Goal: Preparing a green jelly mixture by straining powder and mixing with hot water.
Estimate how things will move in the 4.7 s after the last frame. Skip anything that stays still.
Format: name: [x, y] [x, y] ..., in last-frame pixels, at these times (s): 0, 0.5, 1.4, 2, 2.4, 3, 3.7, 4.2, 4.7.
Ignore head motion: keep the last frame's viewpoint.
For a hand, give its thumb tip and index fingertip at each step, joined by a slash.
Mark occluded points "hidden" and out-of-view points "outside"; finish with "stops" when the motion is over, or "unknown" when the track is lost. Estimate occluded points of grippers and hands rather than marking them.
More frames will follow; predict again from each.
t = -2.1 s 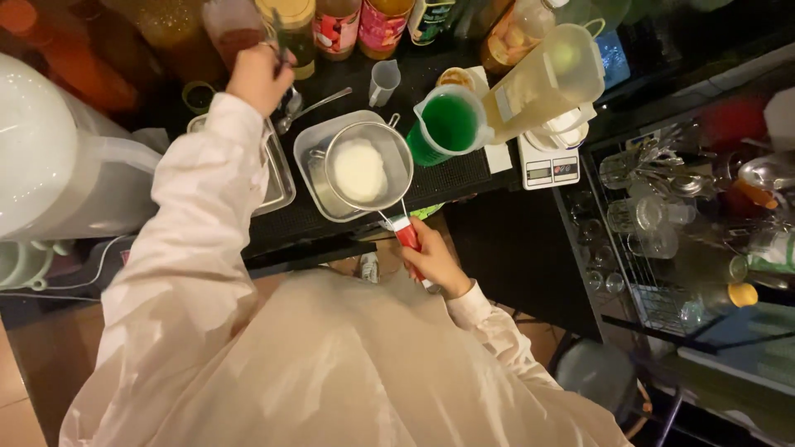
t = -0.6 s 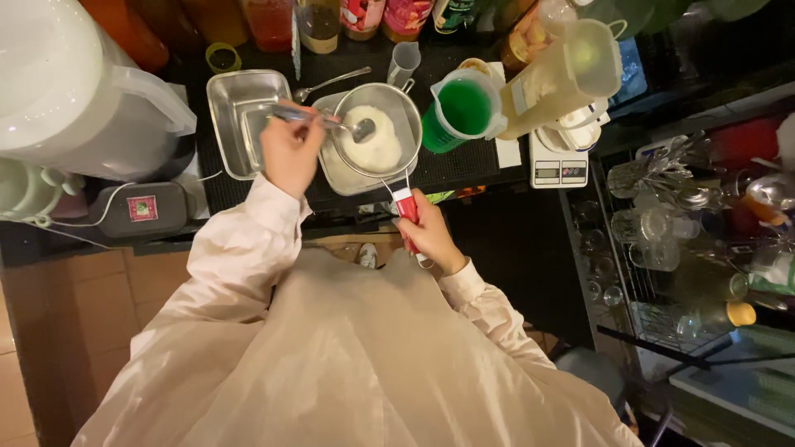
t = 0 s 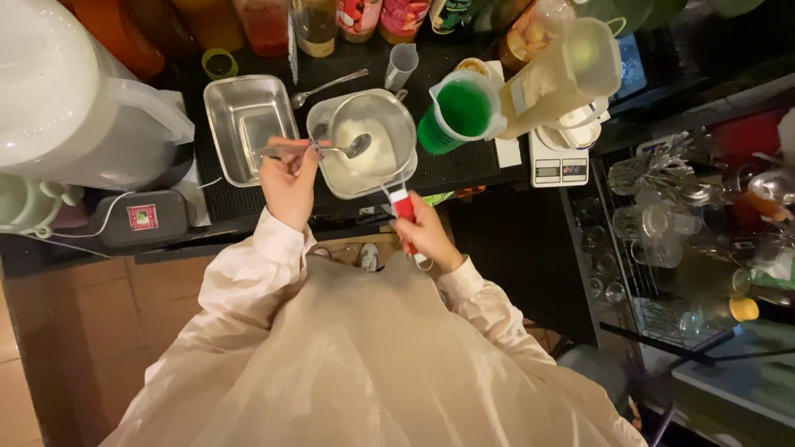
mesh strainer with red handle: [374, 145] [366, 147] [361, 152] [367, 151] [374, 148] [380, 143] [389, 145] [392, 135] [390, 136]
metal spoon: [317, 149] [315, 149] [303, 161] [307, 159] [307, 153] [319, 144] [319, 145] [313, 140] [313, 139]
left hand: [314, 148]/[304, 146] [313, 152]/[303, 149] [294, 163]/[290, 164] [278, 158]/[289, 161] [275, 154]/[288, 154] [290, 145]/[300, 146] [287, 144]/[299, 145] [282, 142]/[294, 142] [281, 140]/[292, 143]
right hand: [397, 224]/[395, 212] [399, 227]/[396, 213] [397, 227]/[395, 211] [403, 222]/[402, 209] [409, 222]/[407, 208] [412, 222]/[407, 206] [412, 220]/[406, 201] [415, 216]/[408, 194] [413, 219]/[406, 201]

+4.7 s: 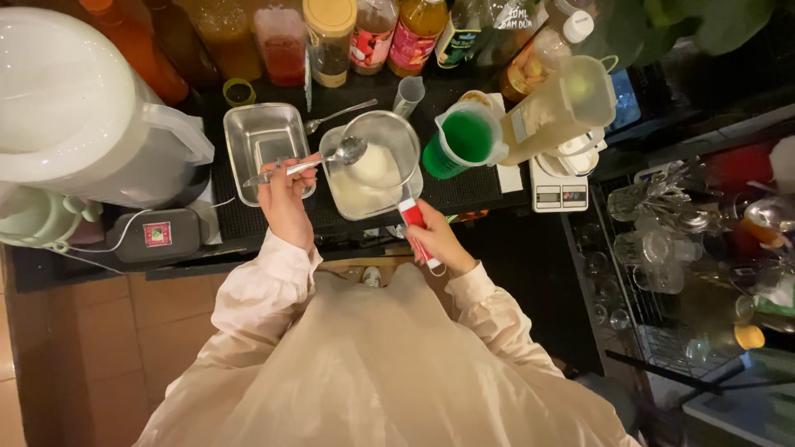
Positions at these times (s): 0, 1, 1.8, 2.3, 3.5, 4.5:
mesh strainer with red handle: [383, 158] [368, 165] [381, 162] [379, 160] [385, 163] [371, 165]

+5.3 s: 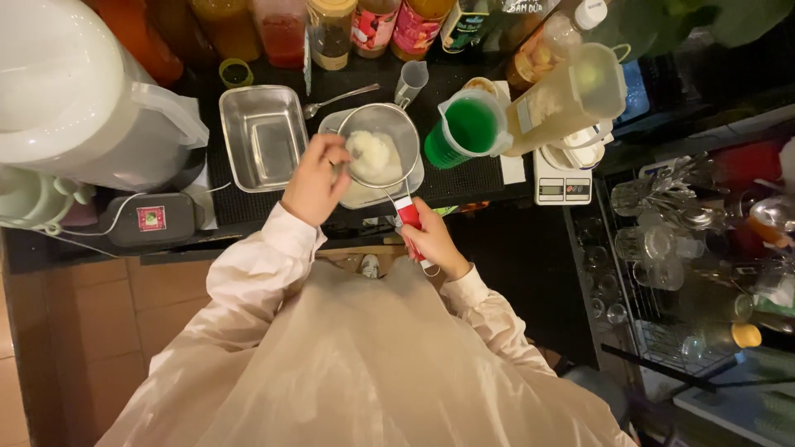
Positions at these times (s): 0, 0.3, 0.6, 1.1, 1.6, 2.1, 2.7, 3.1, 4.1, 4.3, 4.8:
metal spoon: [342, 153] [378, 170] [374, 156] [354, 154] [354, 143] [340, 136] [359, 131] [366, 141] [380, 151] [384, 157] [384, 157]
left hand: [345, 171]/[348, 153] [367, 202]/[380, 181] [367, 186]/[378, 165] [335, 149]/[348, 147] [339, 142]/[350, 138] [337, 141]/[341, 135] [358, 168]/[370, 148] [360, 180]/[371, 159] [369, 197]/[383, 164] [357, 210]/[349, 186] [394, 214]/[402, 210]
right hand: [403, 229]/[402, 217] [405, 226]/[403, 212] [402, 227]/[402, 213] [402, 225]/[404, 213] [401, 224]/[401, 211] [404, 223]/[402, 210] [406, 218]/[406, 206] [407, 220]/[407, 209] [398, 217]/[394, 201] [395, 213]/[394, 202] [407, 217]/[407, 197]

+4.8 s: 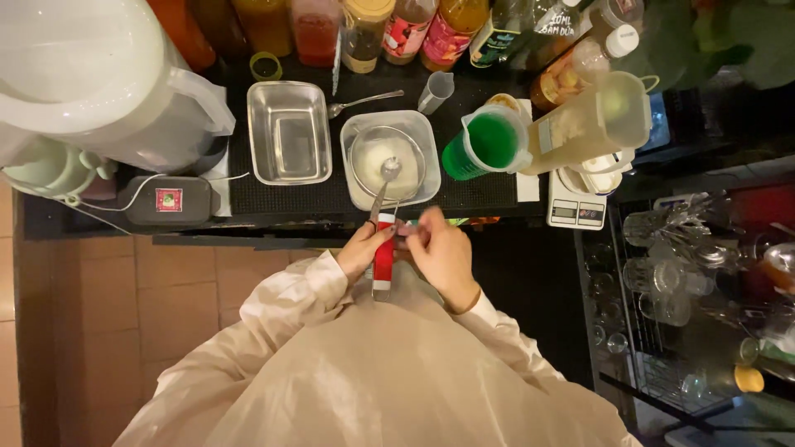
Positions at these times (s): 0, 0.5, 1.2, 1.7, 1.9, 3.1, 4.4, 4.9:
mesh strainer with red handle: [385, 170] [394, 166] [390, 164] [389, 165] [394, 164] [398, 164] [383, 173] [375, 192]
metal spoon: [383, 189] [428, 164] [406, 192] [394, 201] [423, 190] [421, 187] [413, 207] [399, 206]
left hand: [390, 228]/[399, 225] [384, 228]/[394, 221] [373, 219]/[387, 222] [372, 222]/[384, 225] [372, 221]/[384, 225] [376, 220]/[386, 224] [362, 228]/[371, 232] [351, 239]/[361, 247]
right hand: [403, 234]/[405, 214] [433, 170]/[429, 163] [417, 215]/[404, 205] [420, 218]/[409, 207] [422, 209]/[411, 199] [431, 207]/[421, 198] [418, 224]/[409, 217] [400, 226]/[393, 218]

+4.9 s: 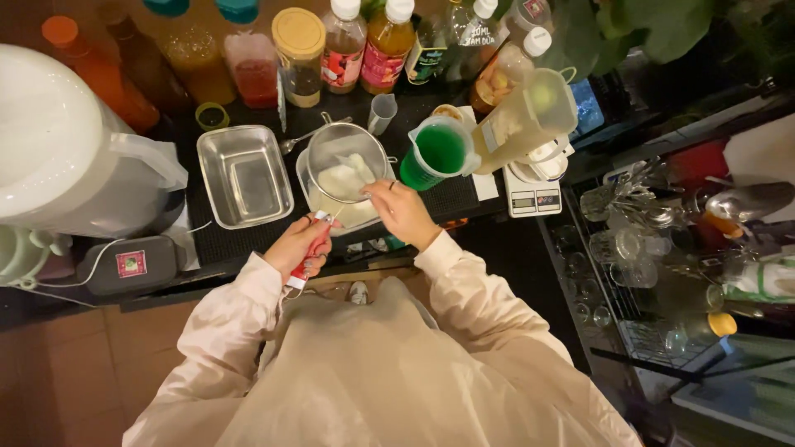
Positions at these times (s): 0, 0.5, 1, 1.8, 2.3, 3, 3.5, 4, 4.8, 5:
mesh strainer with red handle: [344, 169] [338, 175] [330, 174] [337, 170] [342, 171] [351, 178] [354, 174] [349, 176] [424, 86] [424, 86]
metal spoon: [361, 178] [341, 192] [360, 197] [361, 179] [359, 176] [364, 199] [375, 190] [366, 193] [462, 91] [462, 91]
left hand: [325, 221]/[336, 228] [318, 223]/[329, 230] [315, 225]/[325, 232] [320, 222]/[330, 229] [323, 224]/[333, 230] [334, 221]/[344, 242] [335, 229]/[316, 243] [326, 233]/[308, 239] [508, 232]/[517, 235] [573, 249]/[578, 254]
right hand: [373, 201]/[364, 194] [353, 210]/[348, 203] [359, 213]/[356, 208] [374, 201]/[367, 195] [370, 199]/[364, 194] [379, 207]/[374, 202] [385, 202]/[382, 194] [372, 202]/[370, 184] [539, 297]/[543, 282] [620, 358]/[623, 345]

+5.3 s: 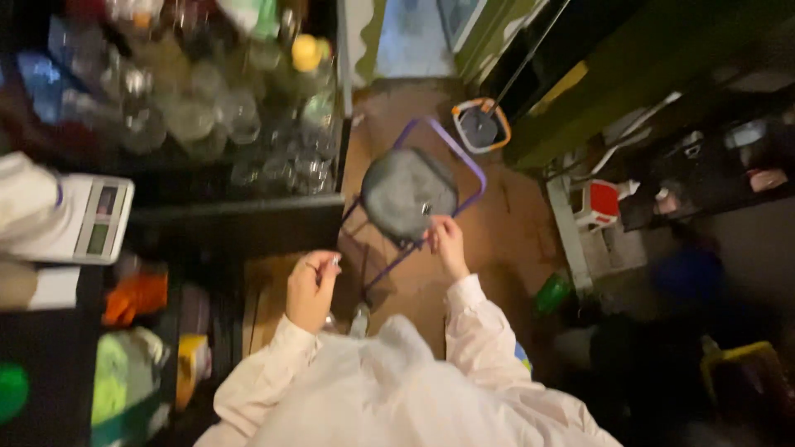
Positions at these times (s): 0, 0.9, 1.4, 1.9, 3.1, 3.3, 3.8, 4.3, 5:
chair with black seat and purple frame: [409, 195] [414, 188] [445, 182] [454, 192] hidden hidden hidden hidden hidden
left hand: [330, 266]/[333, 260] [340, 175]/[343, 173] [332, 163]/[333, 161] [331, 157]/[333, 156] [346, 89]/[347, 85] [348, 86]/[348, 82] [346, 98]/[347, 94] [296, 208]/[294, 202] [203, 419]/[196, 421]
right hand: [437, 222]/[430, 220] [464, 170]/[475, 168] [500, 161]/[510, 158] [496, 138]/[506, 138] outside outside outside outside [156, 337]/[141, 335]

